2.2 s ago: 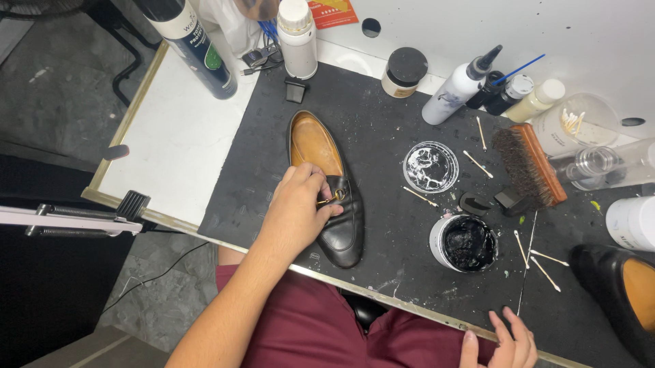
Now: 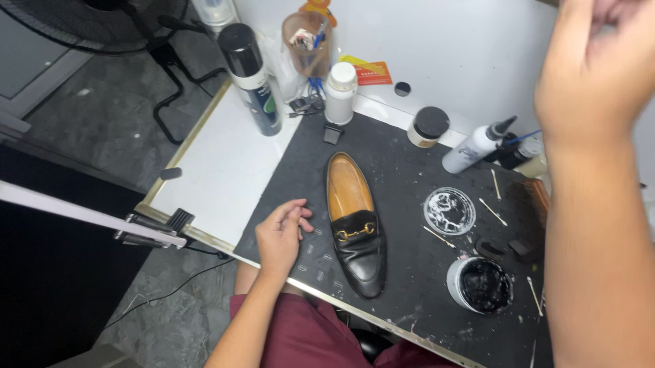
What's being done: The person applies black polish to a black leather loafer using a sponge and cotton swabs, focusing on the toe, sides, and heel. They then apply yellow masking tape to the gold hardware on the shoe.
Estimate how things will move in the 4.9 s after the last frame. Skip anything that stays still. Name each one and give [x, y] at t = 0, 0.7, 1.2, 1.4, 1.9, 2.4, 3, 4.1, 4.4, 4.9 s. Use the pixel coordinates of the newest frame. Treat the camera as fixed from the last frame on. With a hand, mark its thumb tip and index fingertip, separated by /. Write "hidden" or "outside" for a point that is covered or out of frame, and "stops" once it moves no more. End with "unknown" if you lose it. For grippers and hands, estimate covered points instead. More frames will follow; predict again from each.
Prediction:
yellow masking tape roll: hidden [487, 347] [540, 360] [527, 360] [535, 364] [535, 364] [535, 364] [535, 364] [525, 342] [521, 330]
white jar of black polish: [480, 284] [480, 284] [480, 284] [480, 284] [511, 305] [514, 299] [494, 278] outside outside outside
white jar lid: [449, 211] [449, 211] [449, 211] [456, 209] [510, 282] [480, 279] [483, 264] outside outside outside
left hand: [295, 208]/[302, 201] [447, 316]/[442, 301] [481, 264]/[472, 216] [478, 239]/[457, 173] [526, 323]/[500, 285] [471, 314]/[508, 271] [477, 291]/[495, 272] [482, 343]/[488, 302] outside/[512, 306] [437, 248]/[448, 238]

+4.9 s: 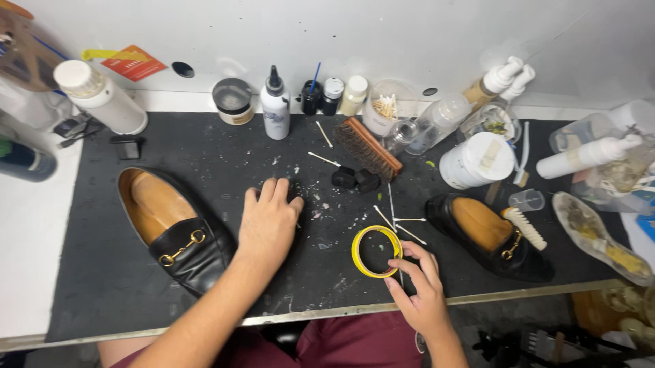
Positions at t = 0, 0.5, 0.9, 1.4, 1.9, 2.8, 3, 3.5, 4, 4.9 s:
yellow masking tape roll: [377, 251] [418, 245] [430, 253] [336, 263] [335, 269] [329, 277] [346, 269] [324, 265] [317, 266] [324, 272]
cotton swab: [305, 211] [305, 219] [395, 214] [360, 212] stops
left hand: [289, 213]/[297, 198] [298, 211]/[306, 207] [385, 216]/[386, 208] [330, 297]/[312, 247] [309, 286]/[315, 265] [306, 296]/[299, 289] [306, 285]/[300, 277] [301, 271]/[297, 256] [296, 276]/[286, 269] [303, 281]/[297, 264]
right hand: [390, 279]/[392, 261] [434, 267]/[423, 267] [455, 266]/[440, 266] [361, 243]/[338, 236] [357, 244]/[336, 238] [350, 249]/[331, 244] [364, 249]/[349, 239] [345, 280]/[350, 263] [338, 281]/[340, 267] [349, 285]/[348, 270]

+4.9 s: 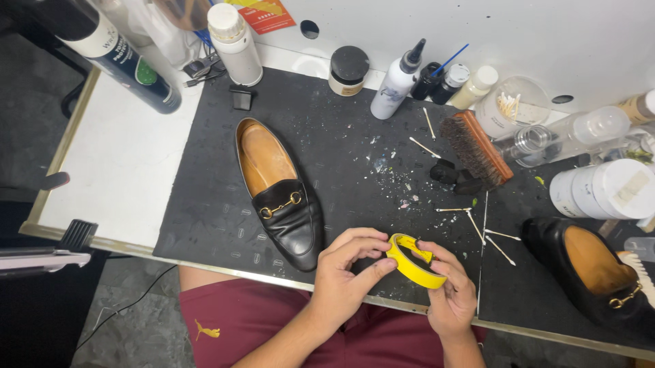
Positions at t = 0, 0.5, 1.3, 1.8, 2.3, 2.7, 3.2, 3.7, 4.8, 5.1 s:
yellow masking tape roll: [417, 261] [424, 281] [437, 251] [439, 263] [426, 254] [422, 250] [427, 252] [424, 248] [395, 207] [396, 207]
flat metal blade: [608, 227] [608, 227] [608, 227] [608, 227] [608, 227] [606, 230] [591, 232] [630, 263] [405, 237] [397, 238]
left hand: [391, 263]/[388, 245] [383, 256]/[387, 255] [415, 273]/[406, 253] [407, 274]/[403, 265] [394, 262]/[388, 256] [392, 260]/[386, 255] [397, 261]/[392, 254] [394, 264]/[388, 256] [380, 249]/[375, 246] [380, 249]/[374, 246]
right hand: [428, 279]/[432, 264] [439, 308]/[438, 299] [440, 285]/[451, 274] [599, 268]/[603, 256] [610, 243]/[646, 202] [605, 237]/[641, 201] [601, 220]/[629, 199] [632, 291]/[651, 288] [412, 248]/[412, 237] [409, 251]/[407, 242]

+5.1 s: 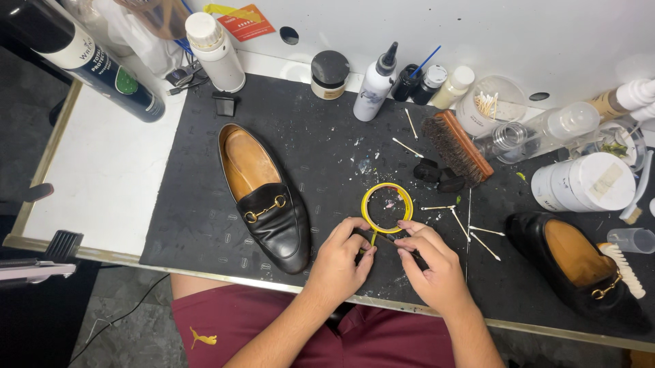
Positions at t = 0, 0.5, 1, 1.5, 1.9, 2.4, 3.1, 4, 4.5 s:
flat metal blade: [389, 238] [387, 233] [393, 240] [360, 242] [332, 243] stops
small piece of yellow tape: hidden [373, 244] [377, 247] [350, 231] [330, 220] [309, 196] [289, 196] [287, 199] [288, 194]
left hand: [372, 250]/[366, 247] [374, 256]/[368, 256] [375, 257]/[366, 258] [338, 275]/[335, 270] [278, 220]/[267, 198] [276, 208]/[269, 192] [282, 211]/[277, 198] [280, 190]/[270, 195] [278, 191]/[267, 195]
right hand: [401, 251]/[399, 242] [395, 249]/[390, 241] [397, 247]/[394, 241] [366, 260]/[364, 240] [337, 222]/[337, 206] [319, 195]/[320, 187] [295, 192]/[298, 182] [290, 192]/[296, 182] [283, 216]/[290, 186]

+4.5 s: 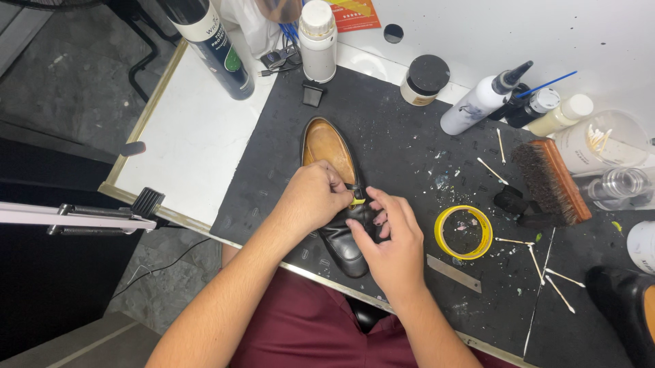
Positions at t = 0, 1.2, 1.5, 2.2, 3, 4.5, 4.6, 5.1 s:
small piece of yellow tape: [358, 201] [349, 207] [347, 205] [346, 205] [348, 207] [348, 203] stops
left hand: [349, 196]/[337, 198] [344, 192]/[326, 189] [340, 196]/[326, 187] [330, 204]/[335, 200] [345, 195]/[330, 197] [349, 191]/[335, 189] [349, 191]/[335, 188] [351, 190]/[332, 193]
right hand: [354, 224]/[368, 196] [355, 219]/[355, 212] [356, 218]/[355, 211] [357, 217]/[357, 210] [356, 217]/[357, 210] [351, 228]/[351, 209] [352, 228]/[350, 209] [342, 239]/[347, 210]

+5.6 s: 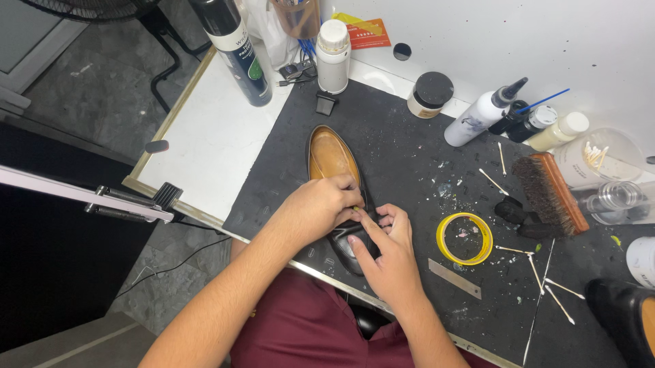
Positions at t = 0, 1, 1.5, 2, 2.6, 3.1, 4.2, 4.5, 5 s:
left hand: [357, 217]/[359, 204] [359, 216]/[357, 194] [355, 207]/[355, 186] [346, 211]/[343, 204] [349, 218]/[357, 196] [347, 207]/[346, 203] [357, 197]/[348, 177] [361, 205]/[352, 180] [351, 209]/[348, 182]
right hand: [352, 242]/[359, 214] [366, 231]/[365, 205] [363, 230]/[365, 205] [363, 208]/[360, 197] [361, 212]/[363, 199] [368, 209]/[370, 201] [365, 210]/[367, 202] [364, 209]/[367, 203] [431, 251]/[434, 246]

